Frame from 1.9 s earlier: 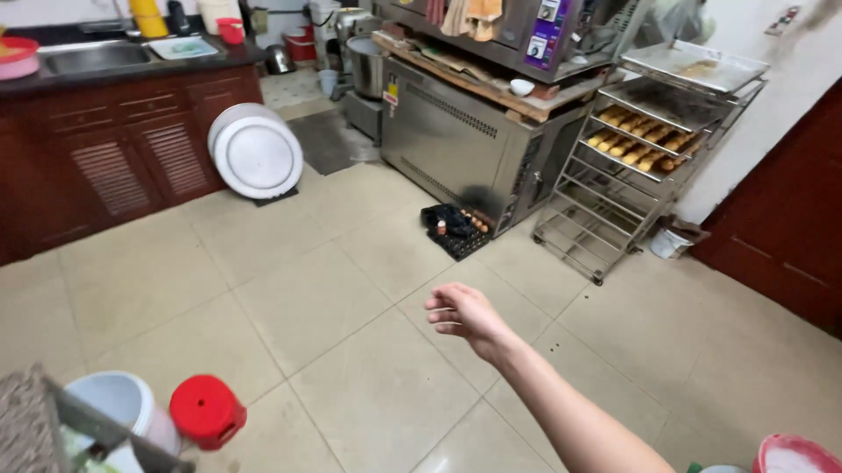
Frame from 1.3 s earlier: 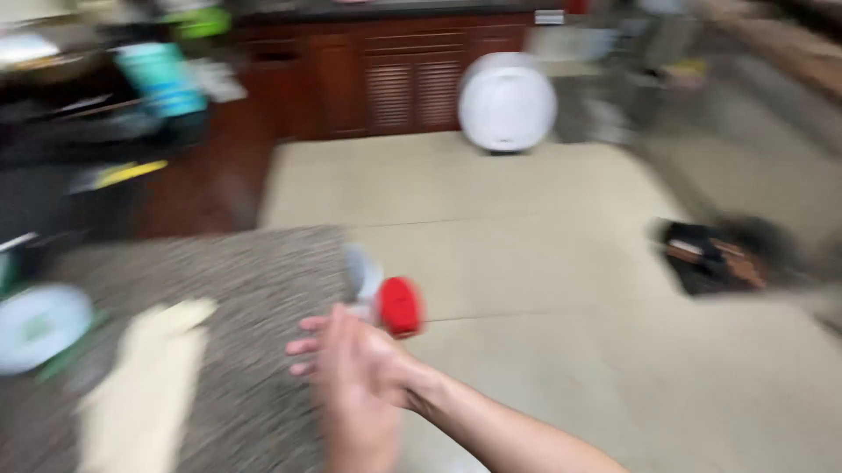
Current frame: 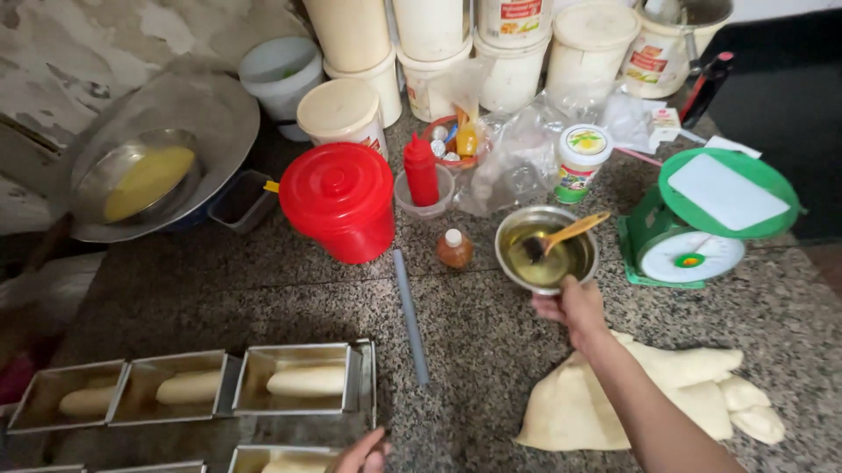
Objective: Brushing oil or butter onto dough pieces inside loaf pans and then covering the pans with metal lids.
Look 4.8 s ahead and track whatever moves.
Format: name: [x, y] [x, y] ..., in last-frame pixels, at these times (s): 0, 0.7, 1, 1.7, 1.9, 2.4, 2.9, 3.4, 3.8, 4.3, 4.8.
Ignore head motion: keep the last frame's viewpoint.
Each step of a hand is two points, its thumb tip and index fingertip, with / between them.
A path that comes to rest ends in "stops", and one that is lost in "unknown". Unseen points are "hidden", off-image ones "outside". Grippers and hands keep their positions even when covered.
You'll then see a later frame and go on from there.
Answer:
small steel bowl of oil: [546, 250] [351, 453] [202, 472] [136, 421] [144, 416] [134, 404] [150, 397] [181, 378] [210, 367] [213, 370] [190, 403]
wooden pastry brush: [566, 234] [372, 360] [203, 384] [48, 390] [56, 380] [75, 400] [23, 390] [48, 391] [152, 364] [72, 374] [64, 463]
left hand: [376, 452]/[382, 430] [351, 412]/[329, 400] [147, 426]/[125, 445] outside outside [3, 417]/[36, 415] outside outside/[14, 400] [109, 372]/[92, 402] [43, 379]/[39, 414] [38, 471]/outside
right hand: [561, 282]/[560, 272] [402, 457]/[396, 455] outside [170, 446]/[184, 435] [175, 439]/[191, 426] [169, 430]/[180, 426] [176, 425]/[199, 408] [208, 406]/[216, 402] [239, 400]/[242, 401] [244, 401]/[244, 405] [221, 432]/[223, 442]

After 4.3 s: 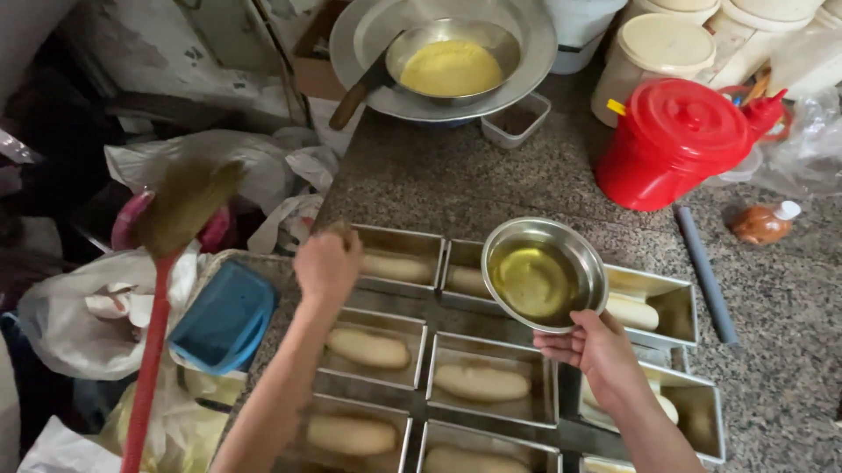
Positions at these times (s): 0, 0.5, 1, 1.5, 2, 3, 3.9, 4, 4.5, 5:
small steel bowl of oil: [543, 275] [533, 298] [519, 325] [516, 370] [545, 391] [585, 432] [595, 393] [598, 375] [660, 346] [696, 350]
wooden pastry brush: [345, 239] [326, 323] [387, 345] [336, 425] [317, 423] [517, 440] [568, 342] [542, 302] [492, 264] [457, 263]
left hand: [360, 235]/[349, 267] [350, 319]/[344, 331] [381, 337]/[385, 343] [341, 409]/[329, 436] [353, 430]/[353, 430] [539, 436]/[521, 457] [580, 334]/[545, 376] [556, 286]/[528, 322] [497, 253]/[485, 286] [477, 257]/[471, 273]
right hand: [573, 313]/[564, 317] [567, 335]/[562, 344] [556, 368]/[540, 374] [559, 416]/[548, 406] [592, 441]/[577, 431] outside/[622, 469] [654, 440]/[635, 420] [651, 423]/[637, 409] [703, 399]/[684, 388] [742, 400]/[720, 397]

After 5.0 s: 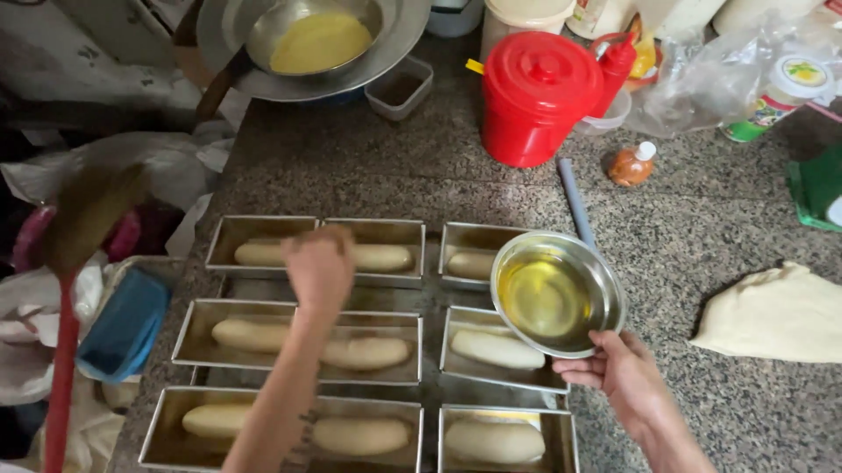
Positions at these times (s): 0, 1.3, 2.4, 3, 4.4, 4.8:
small steel bowl of oil: [558, 293] [627, 310] [530, 323] [539, 332] [588, 384] [629, 362]
wooden pastry brush: [329, 240] [464, 243] [383, 344] [334, 333] [596, 351] [466, 319]
left hand: [348, 233]/[347, 249] [474, 243]/[469, 250] [377, 342]/[384, 349] [350, 328]/[346, 338] [603, 341]/[580, 358] [478, 301]/[478, 328]
right hand: [594, 333]/[579, 333] [666, 355]/[648, 350] [571, 359]/[558, 362] [579, 371]/[566, 374] [641, 423]/[621, 407] [677, 414]/[659, 395]

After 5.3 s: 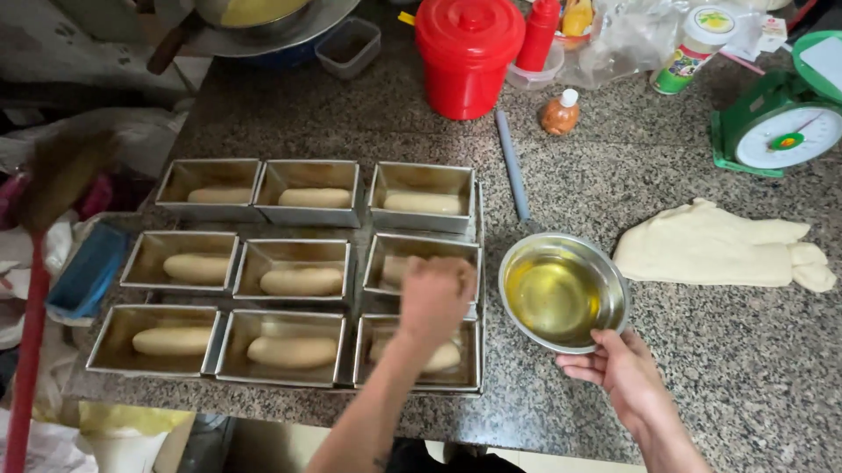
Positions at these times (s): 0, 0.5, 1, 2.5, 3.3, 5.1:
small steel bowl of oil: [563, 292] [528, 299] [471, 329] [585, 361] [540, 362] [639, 117]
wooden pastry brush: [454, 275] [242, 312] [350, 317] [367, 304] [489, 323] [621, 107]
left hand: [446, 274]/[446, 285] [235, 302]/[246, 324] [297, 340]/[303, 347] [392, 326]/[398, 332] [483, 338]/[482, 343] [397, 404]/[384, 380]
right hand: [599, 333]/[587, 329] [569, 331]/[556, 335] [523, 358]/[510, 360] [622, 390]/[610, 384] [574, 391]/[571, 390] [637, 232]/[624, 233]

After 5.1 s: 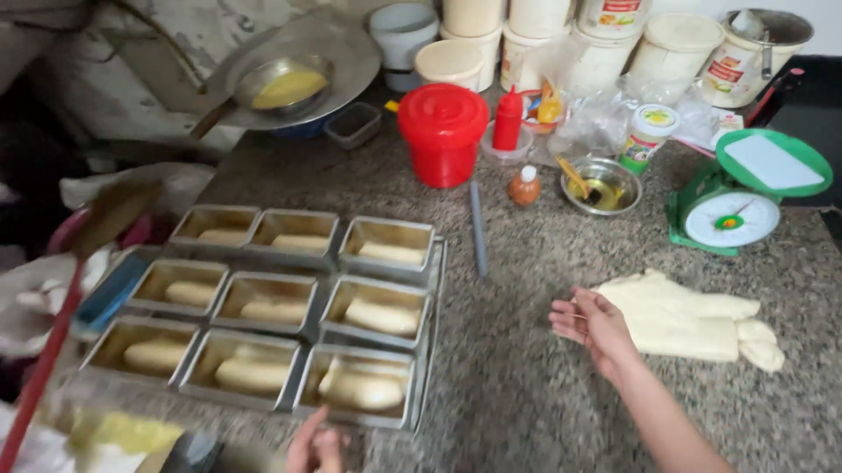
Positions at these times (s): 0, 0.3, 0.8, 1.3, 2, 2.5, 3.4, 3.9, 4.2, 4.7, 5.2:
pink plastic basket of lids: hidden outside outside outside outside outside outside outside outside [592, 440] [561, 392]
stained metal pan lid: hidden hidden hidden hidden hidden [630, 471] outside outside outside outside outside
left hand: [327, 432]/[321, 409] outside outside outside outside outside/[576, 467] outside unknown
right hand: [579, 292]/[571, 293] [545, 408]/[533, 399] outside outside outside outside outside unknown

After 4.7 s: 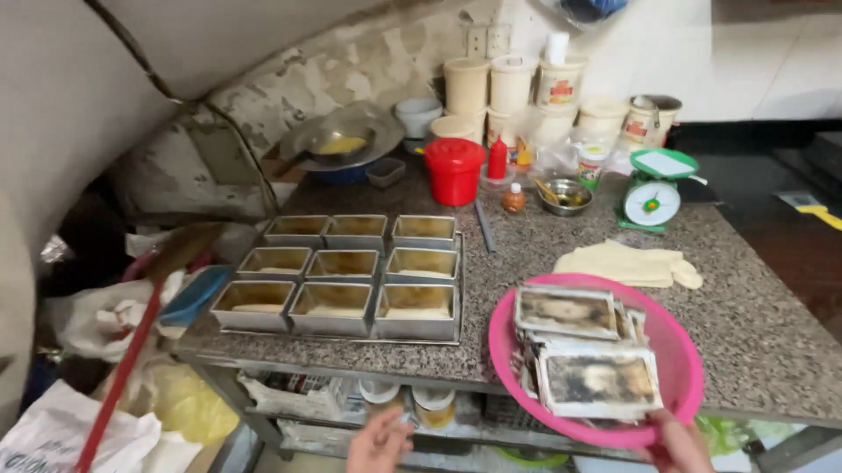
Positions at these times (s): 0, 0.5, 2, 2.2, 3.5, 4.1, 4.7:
pink plastic basket of lids: [596, 357] [567, 336] [609, 360] stops
stained metal pan lid: [599, 381] [565, 329] [167, 303] [180, 309] [253, 288] stops
stained metal pan lid: hidden hidden hidden hidden [574, 328] [466, 216] [201, 235]
left hand: [403, 425]/[400, 411] [523, 348]/[525, 349] [150, 304]/[150, 301] [164, 308]/[166, 305] [333, 276]/[337, 271] [420, 255]/[449, 264] [181, 237]/[182, 235]
right hand: [646, 409]/[644, 414] [641, 353]/[672, 371] [308, 349]/[318, 290] [279, 297]/[305, 273] [524, 346]/[541, 350] [435, 246]/[443, 252] [306, 287]/[314, 248]

